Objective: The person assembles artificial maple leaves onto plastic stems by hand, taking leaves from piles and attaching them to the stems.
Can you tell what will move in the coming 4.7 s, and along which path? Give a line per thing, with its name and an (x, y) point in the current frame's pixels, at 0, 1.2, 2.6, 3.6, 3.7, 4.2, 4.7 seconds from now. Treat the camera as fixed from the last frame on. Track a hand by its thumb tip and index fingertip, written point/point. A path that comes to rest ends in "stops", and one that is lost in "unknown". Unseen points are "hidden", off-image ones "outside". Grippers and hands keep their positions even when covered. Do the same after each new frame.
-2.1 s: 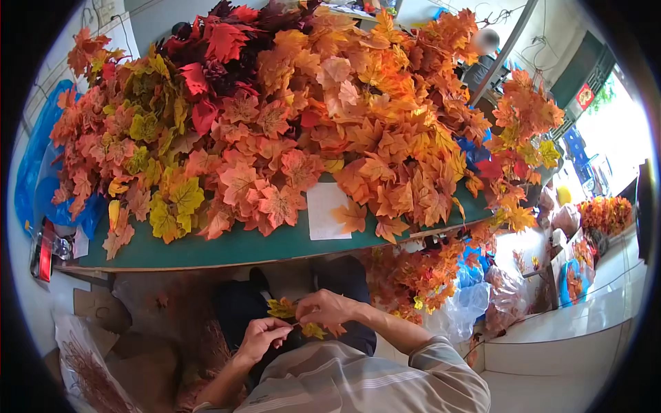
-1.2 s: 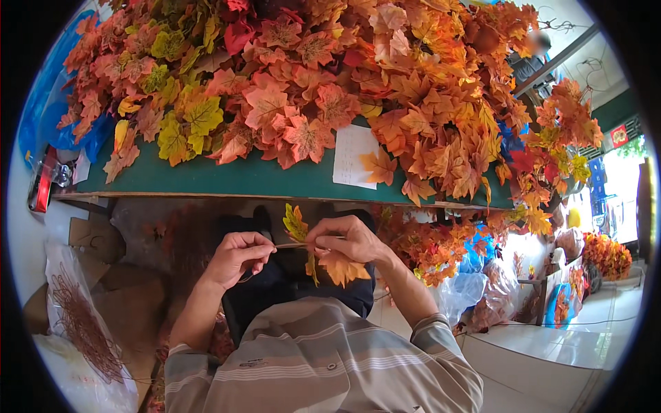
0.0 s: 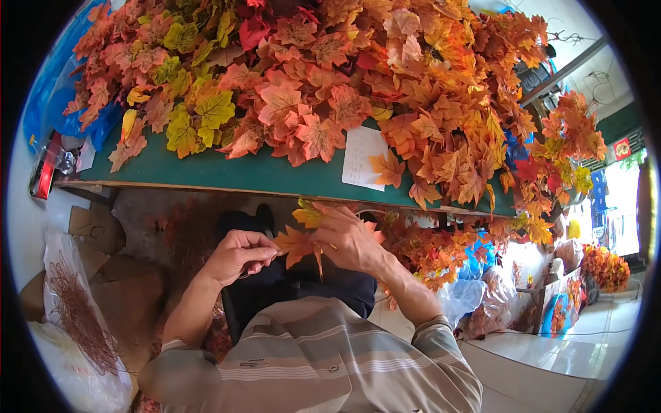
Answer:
brown plastic stem with maple leaves: (306, 244) (314, 242) (310, 246) (277, 232) (275, 233) (271, 230) (269, 229)
coral pink maple leaf pair: hidden hidden hidden hidden hidden (247, 75) (229, 54)
left hand: (272, 250)/(276, 252) (272, 249)/(281, 256) (290, 260)/(293, 263) (272, 247)/(278, 247) (269, 246)/(275, 246) stops
right hand: (322, 242)/(318, 239) (325, 237)/(322, 236) (313, 235)/(310, 238) (335, 145)/(336, 136) (332, 123)/(334, 118) (265, 55)/(266, 50) (256, 44)/(260, 41)

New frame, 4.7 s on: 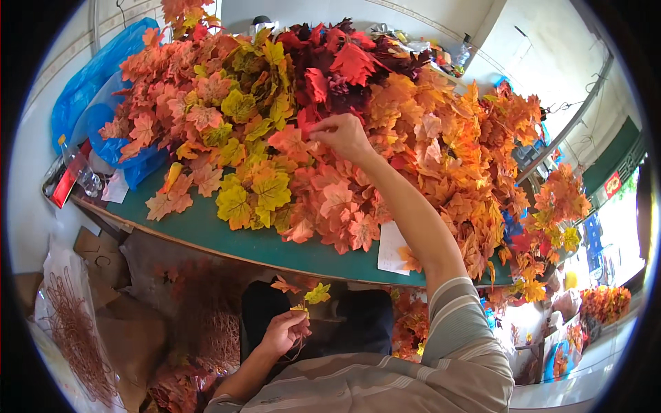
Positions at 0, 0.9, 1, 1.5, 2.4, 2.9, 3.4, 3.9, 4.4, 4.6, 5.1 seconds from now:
brown plastic stem with maple leaves: (303, 301) (308, 301) (316, 300) (322, 306) (322, 307) (325, 305) (328, 308) (328, 311) (333, 315) (346, 305) (338, 311)
coral pink maple leaf pair: (293, 141) (369, 315) (354, 334) (344, 341) (344, 343) (345, 341) (338, 345) (335, 342) (339, 335) (354, 326) (335, 331)
left hand: (299, 314)/(304, 314) (308, 317)/(311, 317) (317, 312)/(320, 312) (332, 325)/(333, 323) (333, 331)/(333, 327) (335, 331)/(335, 327) (333, 331)/(336, 328) (332, 336)/(330, 334) (338, 335)/(338, 335) (350, 333)/(351, 331) (329, 333)/(330, 335)
right hand: (316, 136)/(318, 134) (384, 314)/(382, 307) (367, 327)/(364, 321) (346, 335)/(344, 328) (347, 334)/(343, 333) (347, 335)/(345, 332) (343, 332)/(344, 328) (343, 326)/(345, 322) (346, 323)/(349, 319) (362, 320)/(366, 317) (345, 323)/(347, 323)

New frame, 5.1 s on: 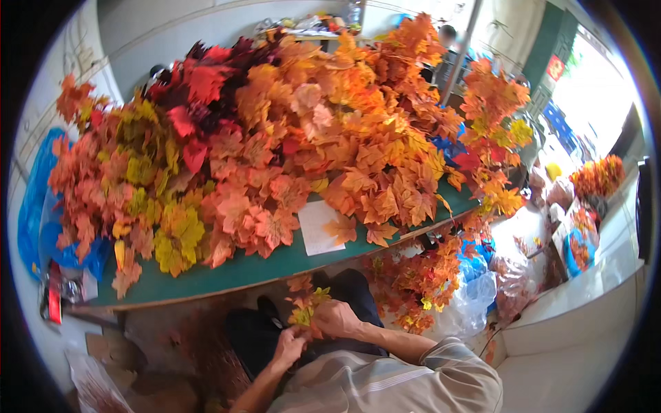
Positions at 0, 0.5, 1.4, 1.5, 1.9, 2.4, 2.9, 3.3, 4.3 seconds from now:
brown plastic stem with maple leaves: (306, 309) (303, 310) (302, 311) (302, 312) (299, 313) (296, 309) (297, 310) (300, 314) (291, 321)
coral pink maple leaf pair: (313, 328) (313, 319) (306, 322) (306, 323) (299, 318) (285, 305) (287, 312) (297, 323) (287, 319)
yellow-orange maple leaf pair: hidden hidden (395, 123) (394, 123) (424, 124) (327, 346) (323, 344) (325, 345) (312, 345)
left hand: (309, 332)/(312, 333) (303, 326)/(305, 330) (297, 327)/(299, 327) (296, 327)/(299, 328) (292, 324)/(294, 325) (290, 321)/(295, 317) (295, 327)/(297, 321) (295, 333)/(300, 327) (295, 341)/(306, 343)
right hand: (315, 318)/(318, 316) (419, 177)/(419, 173) (403, 117)/(403, 119) (403, 115)/(404, 117) (435, 111)/(430, 113) (314, 332)/(315, 329) (312, 330)/(312, 328) (313, 331)/(315, 330) (302, 321)/(301, 323)

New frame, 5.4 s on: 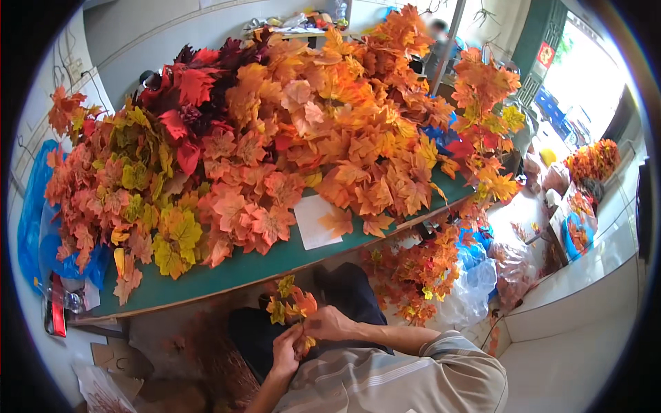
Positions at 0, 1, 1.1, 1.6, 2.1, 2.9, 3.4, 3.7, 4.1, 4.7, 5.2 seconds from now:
brown plastic stem with maple leaves: (293, 310) (295, 311) (292, 309) (291, 314) (274, 305) (279, 311) (282, 308) (286, 309) (286, 306) (305, 298) (306, 293)
coral pink maple leaf pair: (305, 303) (305, 307) (302, 306) (302, 307) (282, 294) (286, 299) (290, 298) (291, 300) (292, 297) hidden hidden
peach maple leaf pair: hidden (319, 115) (317, 114) (312, 98) (308, 317) (304, 322) (307, 321) (307, 322) (310, 316) hidden hidden
left hand: (297, 326)/(304, 326) (297, 328)/(302, 331) (295, 328)/(300, 331) (294, 329)/(297, 333) (288, 321)/(289, 321) (294, 329)/(294, 328) (298, 328)/(298, 328) (297, 332)/(299, 332) (297, 328)/(299, 328) (307, 332)/(302, 328) (299, 322)/(300, 322)
right hand: (307, 329)/(307, 324) (339, 115)/(343, 114) (335, 110)/(339, 110) (335, 93)/(337, 96) (325, 330)/(322, 328) (309, 333)/(307, 331) (310, 333)/(309, 330) (309, 336)/(307, 331) (308, 328)/(307, 325) (311, 304)/(310, 304) (312, 290)/(312, 293)

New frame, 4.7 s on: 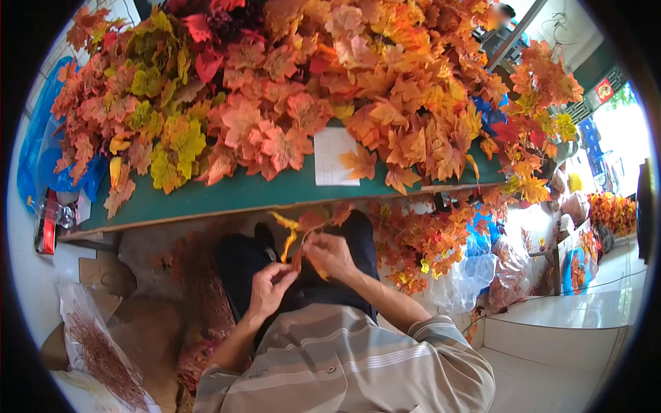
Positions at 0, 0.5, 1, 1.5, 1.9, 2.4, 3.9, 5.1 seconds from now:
left hand: (295, 275)/(291, 269) (289, 263)/(290, 263) (295, 260)/(302, 263) (299, 264)/(304, 261) (289, 262)/(294, 259) stops
right hand: (306, 245)/(306, 245) (311, 230)/(310, 233) (307, 240)/(308, 238) (321, 247)/(321, 242) (377, 231)/(374, 224) (390, 360)/(358, 356) outside (422, 396)/outside

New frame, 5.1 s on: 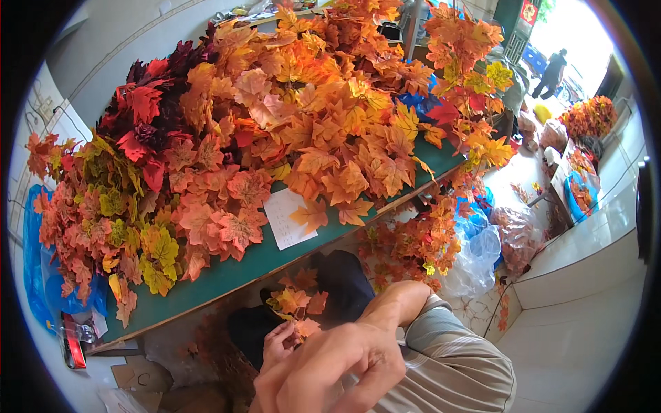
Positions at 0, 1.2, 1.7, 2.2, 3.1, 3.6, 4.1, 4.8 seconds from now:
brown plastic stem with maple leaves: (296, 307) (295, 311) (296, 311) (296, 312) (295, 311) (294, 315) (279, 309) (285, 314)
orange maple leaf pair: hidden (340, 89) (353, 91) (353, 91) (350, 90) (361, 84) (382, 151) (319, 337)
left hand: (289, 323)/(292, 322) (284, 324)/(286, 321) (285, 324)/(287, 321) (285, 325)/(287, 322) (286, 326)/(289, 324) (287, 330)/(291, 326) (260, 329)/(265, 325) (274, 330)/(277, 325)
right hand: outside (346, 87)/(348, 81) (361, 103)/(363, 96) (359, 89)/(366, 91) (360, 90)/(362, 90) (368, 63)/(365, 65) (393, 111)/(390, 116) (301, 320)/(301, 319)

